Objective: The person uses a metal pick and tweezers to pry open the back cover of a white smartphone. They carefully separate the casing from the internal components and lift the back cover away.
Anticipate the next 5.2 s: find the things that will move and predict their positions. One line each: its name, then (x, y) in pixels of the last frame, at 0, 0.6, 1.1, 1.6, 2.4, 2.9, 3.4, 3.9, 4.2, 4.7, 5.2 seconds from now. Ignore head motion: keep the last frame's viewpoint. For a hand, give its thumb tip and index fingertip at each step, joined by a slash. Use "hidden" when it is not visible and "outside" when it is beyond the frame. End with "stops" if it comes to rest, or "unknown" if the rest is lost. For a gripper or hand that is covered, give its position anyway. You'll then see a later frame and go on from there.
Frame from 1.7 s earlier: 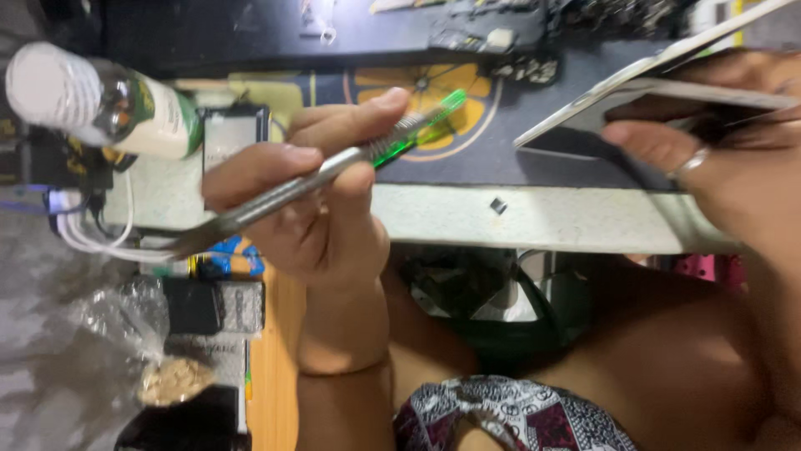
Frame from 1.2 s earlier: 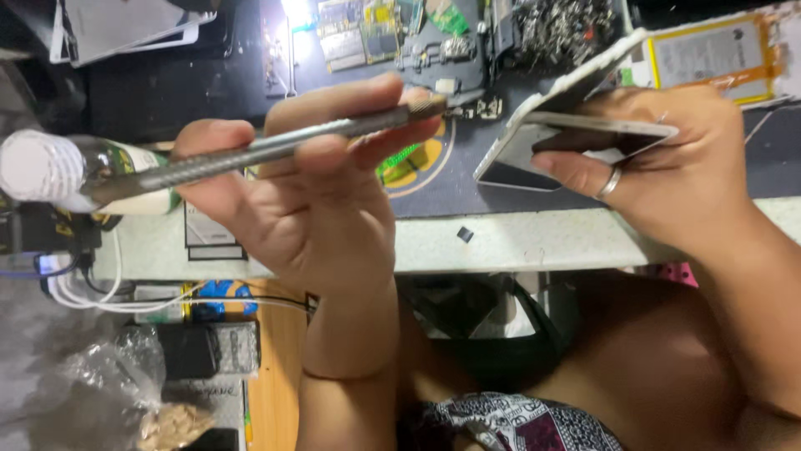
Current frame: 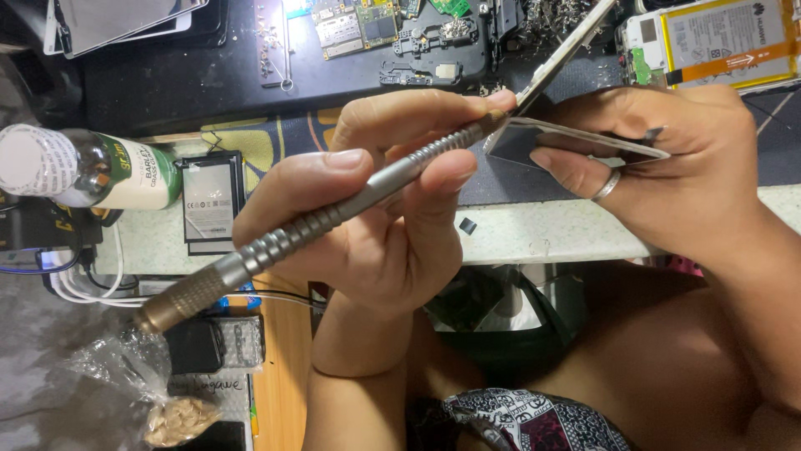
metal pick tool: (344, 209) (377, 193) (329, 214) (281, 191) (294, 177) (327, 186) (319, 131) (337, 154) (330, 165) (324, 158) (310, 194)
white phone casing with dark inner panel: (554, 63) (546, 66) (541, 69) (525, 45) (566, 90) (581, 96) (561, 109) (573, 93) (591, 87) (589, 93) (576, 104)
phone screen panel with flex cable: (576, 143) (572, 136) (574, 134) (558, 111) (552, 136) (569, 132) (556, 142) (566, 128) (584, 133) (581, 140) (568, 148)
metal tweezers: (651, 135) (648, 124) (656, 120) hidden hidden hidden hidden hidden (663, 135) (661, 142) (649, 154)
left hand: (454, 176)/(353, 169) (450, 156)/(367, 166) (395, 201)/(315, 199) (392, 168)/(277, 152) (429, 141)/(317, 107) (446, 129)/(357, 84) (461, 131)/(382, 85) (449, 141)/(381, 104) (440, 149)/(368, 122) (442, 148)/(357, 132) (442, 169)/(356, 152)
right hand: (545, 159)/(556, 137) (546, 152)/(585, 156) (548, 150)/(564, 125) (534, 137)/(572, 104) (522, 153)/(542, 113) (545, 155)/(554, 121) (547, 149)/(557, 119) (551, 137)/(554, 108) (546, 145)/(553, 102) (545, 154)/(551, 97) (537, 165)/(542, 133)

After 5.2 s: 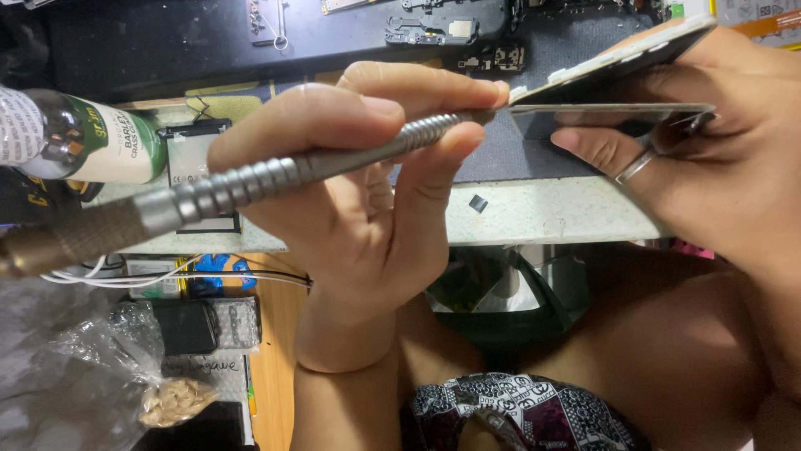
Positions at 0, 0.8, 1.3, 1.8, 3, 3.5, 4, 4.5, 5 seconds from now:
metal pick tool: (307, 169) (425, 76) (482, 63) (555, 113) (432, 86) (496, 114) (501, 124) (516, 115) (335, 128)
white phone casing with dark inner panel: (611, 65) (553, 47) (543, 66) (591, 57) (566, 71) (571, 122) (583, 122) (585, 116) (449, 55)
phone screen panel with flex cable: (611, 115) (620, 84) (608, 92) (658, 105) (601, 170) (601, 170) (601, 170) (601, 170) (546, 151)
metal tweezers: (695, 124) hidden hidden (635, 158) (754, 63) (716, 78) (731, 88) (731, 89) (612, 171)
left hand: (466, 139)/(364, 116) (525, 86)/(463, 62) (516, 94)/(493, 55) (558, 133)/(530, 128) (472, 89)/(477, 111) (485, 114)/(493, 70) (483, 133)/(500, 85) (507, 122)/(511, 104) (373, 92)/(361, 87)
right hand: (561, 138)/(568, 100) (599, 90)/(610, 71) (617, 84)/(625, 64) (653, 63)/(672, 57) (611, 79)/outside (637, 81)/(622, 35) (646, 87)/(636, 32) (658, 66)/(633, 33) (569, 214)/(606, 122)

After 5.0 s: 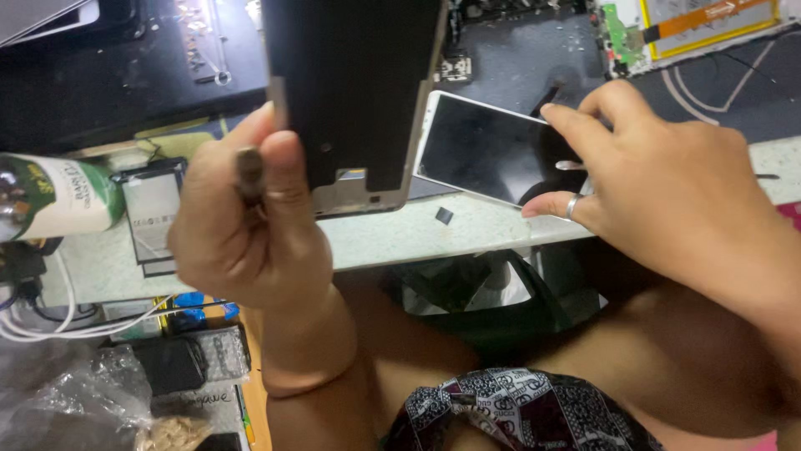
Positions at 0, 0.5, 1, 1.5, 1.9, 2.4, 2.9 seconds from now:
metal pick tool: (250, 175) (241, 157) (402, 135) (449, 293) (453, 297) (454, 302) (445, 314)
white phone casing with dark inner panel: (353, 88) (340, 104) (533, 197) stops
phone screen panel with flex cable: (501, 153) (649, 76) (632, 76) (570, 111) (542, 105) (532, 109) (504, 120)
metal tweezers: (572, 165) (641, 141) (725, 111) (689, 247) hidden hidden hidden
left hand: (283, 133)/(276, 123) (273, 151)/(259, 132) (390, 111)/(377, 106) (412, 178)/(441, 170) (406, 193)/(424, 181) (409, 200)/(431, 183) (402, 201)/(420, 185)
right hand: (534, 214)/(562, 113) (675, 132)/(671, 116) (760, 122)/(761, 64) (678, 176)/(664, 128) (725, 80)/(706, 67) (693, 102)/(674, 56) (632, 126)/(604, 71)

